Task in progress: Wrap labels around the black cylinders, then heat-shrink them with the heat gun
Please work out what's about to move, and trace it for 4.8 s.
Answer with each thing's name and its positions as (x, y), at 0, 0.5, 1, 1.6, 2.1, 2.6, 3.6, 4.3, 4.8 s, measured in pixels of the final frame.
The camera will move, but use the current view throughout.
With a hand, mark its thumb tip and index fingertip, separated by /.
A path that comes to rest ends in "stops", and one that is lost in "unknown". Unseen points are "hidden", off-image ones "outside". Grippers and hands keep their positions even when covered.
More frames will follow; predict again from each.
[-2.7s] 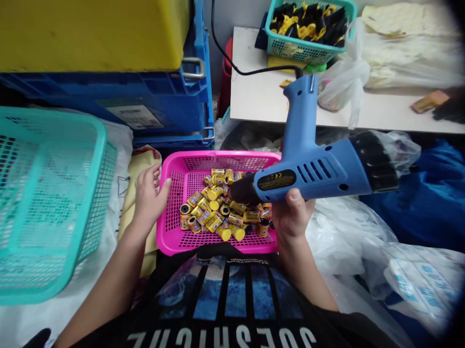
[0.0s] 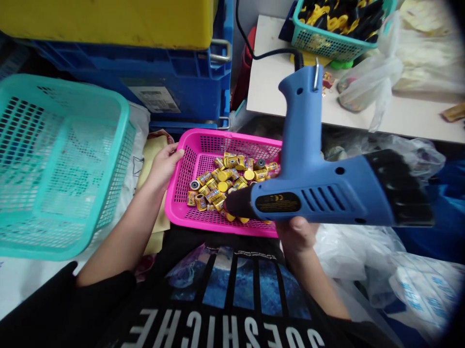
blue heat gun: (314, 186) (375, 185) (340, 184) (341, 178) (341, 183) (354, 185) (301, 154) (324, 163) (334, 168)
pile of yellow-labeled black cylinders: (227, 187) (238, 184) (237, 182) (232, 181) (232, 181) (232, 181) (232, 181) (233, 185) (235, 185)
left hand: (185, 148)/(183, 144) (223, 189)/(230, 183) (213, 187)/(220, 169) (186, 170)/(182, 153) (187, 170)/(182, 153) (187, 170)/(182, 153) (182, 168)/(182, 154) (213, 202)/(208, 193) (208, 195)/(213, 192)
right hand: (291, 215)/(297, 185) (358, 208)/(360, 181) (315, 204)/(325, 177) (312, 198)/(327, 174) (323, 208)/(326, 184) (325, 204)/(339, 178) (279, 177)/(288, 151) (308, 184)/(325, 160) (318, 189)/(332, 164)

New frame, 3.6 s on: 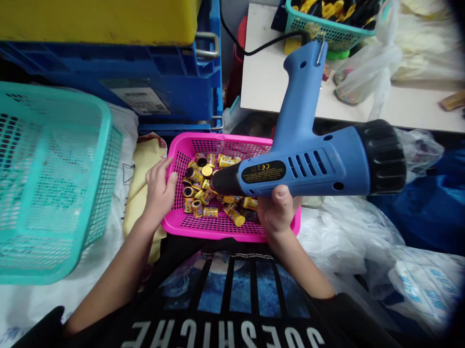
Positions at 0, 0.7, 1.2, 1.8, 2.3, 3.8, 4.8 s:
blue heat gun: (299, 159) (324, 166) (335, 172) (306, 178) (336, 173) (347, 146) (320, 139)
pile of yellow-labeled black cylinders: (222, 191) (229, 191) (231, 191) (222, 189) (231, 191) (237, 192) (219, 195)
left hand: (174, 174)/(174, 159) (209, 207)/(204, 198) (204, 201)/(209, 196) (188, 185)/(194, 180) (203, 193)/(210, 186) (216, 188)/(217, 174) (174, 182)/(177, 175)
right hand: (277, 185)/(285, 154) (308, 190)/(324, 162) (318, 196)/(333, 166) (290, 210)/(298, 173) (319, 198)/(333, 168) (322, 172)/(330, 143) (295, 171)/(317, 135)

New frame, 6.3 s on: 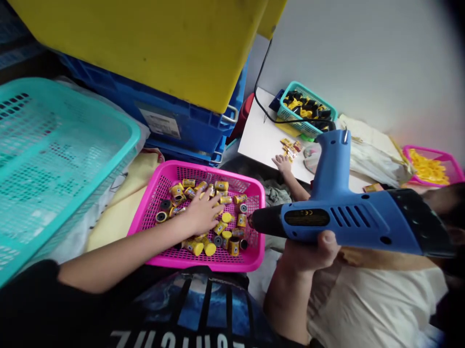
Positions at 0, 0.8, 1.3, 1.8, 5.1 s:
blue heat gun: hidden (302, 194) (288, 182) (280, 165) (313, 215)
pink plastic basket: (201, 217) (198, 215) (198, 217) (198, 217) (191, 217)
pile of yellow-labeled black cylinders: (205, 217) (194, 219) stops
left hand: (221, 225)/(228, 209) (154, 203)/(158, 195) (153, 197)/(148, 183) (151, 197)/(152, 187) (132, 204)/(117, 188)

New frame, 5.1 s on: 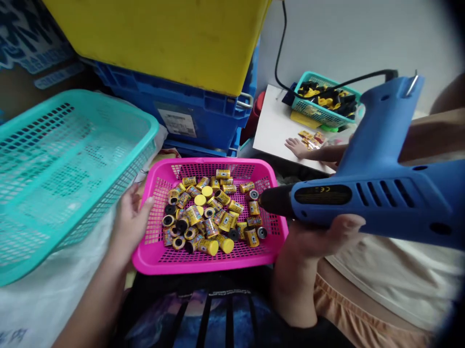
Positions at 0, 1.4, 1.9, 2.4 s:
blue heat gun: (369, 186) hidden hidden (401, 218)
pink plastic basket: (211, 215) (210, 219) (221, 211) (215, 210)
left hand: (154, 197)/(141, 182) (144, 205)/(145, 193) (153, 197)/(152, 185) (236, 245)/(245, 228)

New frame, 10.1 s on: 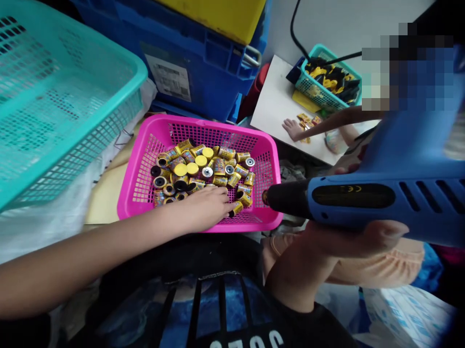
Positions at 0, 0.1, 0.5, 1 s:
blue heat gun: (396, 186) (388, 185) (369, 184) (387, 165)
left hand: (229, 212)/(237, 208) (226, 216)/(237, 211) (229, 215)/(235, 213) (247, 211)/(248, 202)
right hand: (374, 218)/(366, 188) (363, 217)/(357, 183) (352, 215)/(363, 181) (351, 194)/(373, 171)

